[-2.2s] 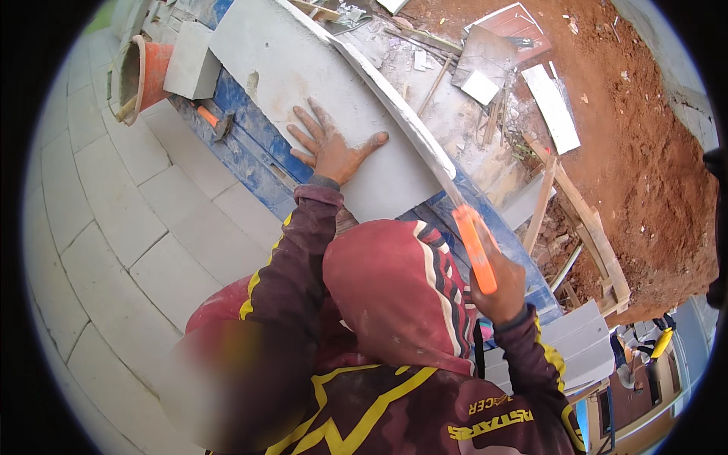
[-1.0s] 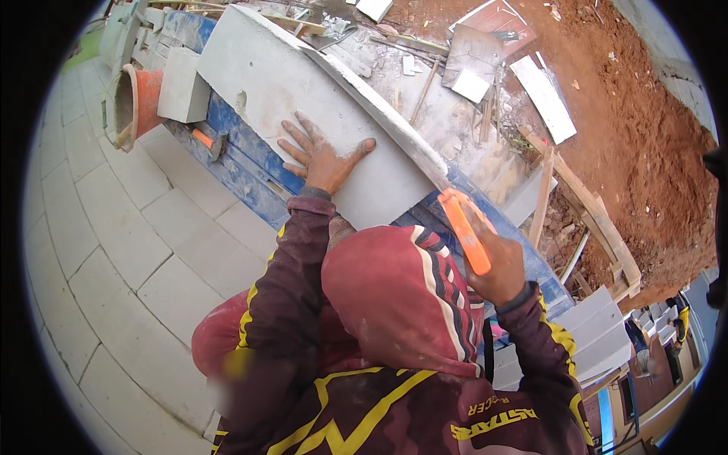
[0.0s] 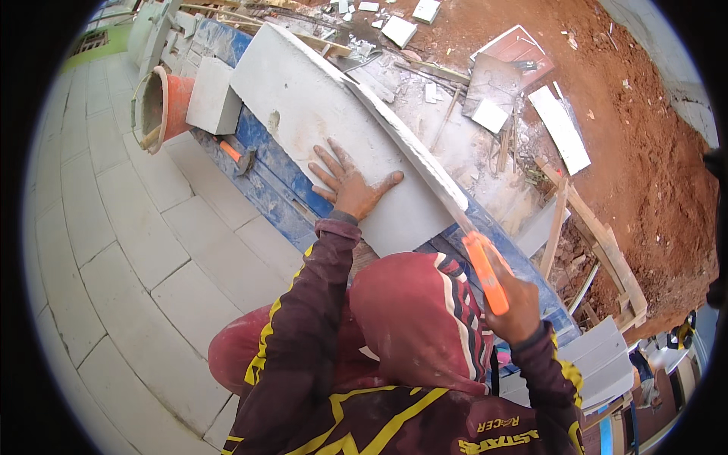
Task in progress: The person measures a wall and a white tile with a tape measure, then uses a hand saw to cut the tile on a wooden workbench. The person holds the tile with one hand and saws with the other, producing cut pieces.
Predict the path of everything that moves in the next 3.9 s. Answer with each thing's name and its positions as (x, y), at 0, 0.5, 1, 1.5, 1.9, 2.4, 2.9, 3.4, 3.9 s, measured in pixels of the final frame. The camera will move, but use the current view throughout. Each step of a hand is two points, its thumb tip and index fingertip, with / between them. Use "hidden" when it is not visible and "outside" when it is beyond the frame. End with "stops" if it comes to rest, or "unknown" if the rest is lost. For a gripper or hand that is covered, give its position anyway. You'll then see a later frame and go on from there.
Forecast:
hand saw with orange handle: (468, 231) (476, 238) (429, 171) (415, 150) (409, 153) (427, 183) (436, 205) (443, 230) (458, 249)
left hand: (404, 174)/(326, 139) (411, 181)/(331, 148) (411, 183)/(336, 143) stops
right hand: (475, 281)/(480, 232) (483, 269)/(475, 221) (450, 232)/(456, 191) (439, 212)/(439, 168) (433, 211)/(436, 164) (457, 254)/(462, 205) (453, 272)/(464, 218) (455, 294)/(469, 234) (462, 304)/(484, 239)

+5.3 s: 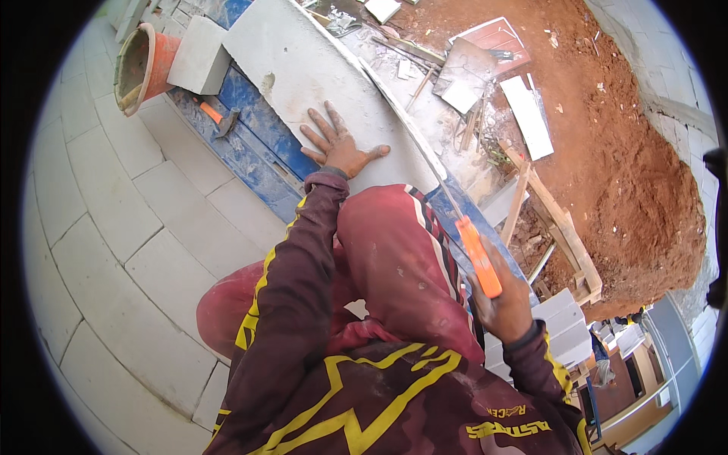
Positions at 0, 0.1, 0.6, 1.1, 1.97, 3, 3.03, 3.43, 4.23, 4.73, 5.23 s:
hand saw with orange handle: (460, 215) (445, 186) (438, 167) (430, 161) (463, 230) (436, 170) (428, 159) (468, 231) (455, 208) (463, 220) (465, 225)
right hand: (457, 259)/(475, 212) (445, 224)/(461, 177) (434, 210)/(451, 165) (438, 220)/(453, 180) (458, 274)/(480, 225) (457, 256)/(464, 214) (445, 232)/(451, 190) (469, 266)/(473, 225) (470, 266)/(471, 219) (475, 279)/(479, 238) (478, 279)/(479, 240)

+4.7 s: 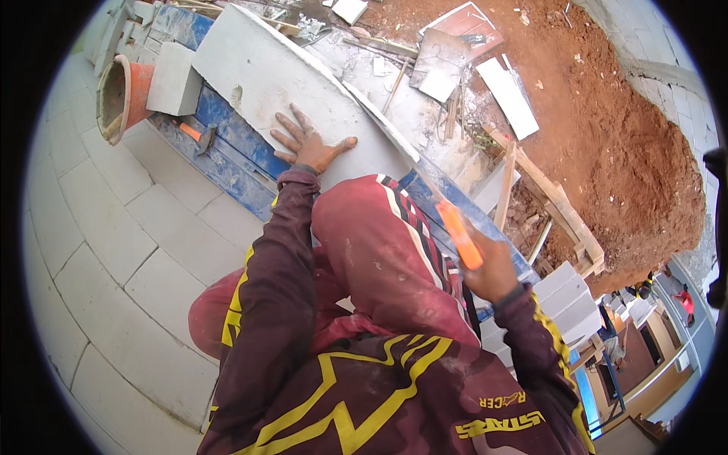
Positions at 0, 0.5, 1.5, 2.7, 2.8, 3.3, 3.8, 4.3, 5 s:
hand saw with orange handle: (440, 200) (443, 205) (442, 200) (431, 185) (413, 170) (379, 121) (390, 145) (372, 120) (437, 194)
right hand: (462, 259)/(458, 216) (465, 259)/(458, 218) (465, 258)/(460, 219) (452, 246)/(446, 207) (436, 229)/(431, 196) (403, 172)/(399, 145) (407, 204)/(412, 167) (395, 165)/(393, 152) (446, 244)/(435, 195)

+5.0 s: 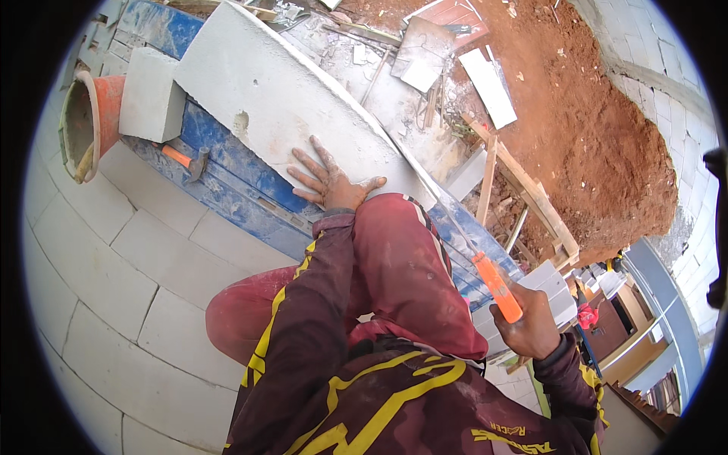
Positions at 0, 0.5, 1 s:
hand saw with orange handle: (473, 249) (471, 241) (462, 230)
right hand: (481, 291)/(472, 250) (487, 285)/(478, 252) (479, 270)/(473, 256)

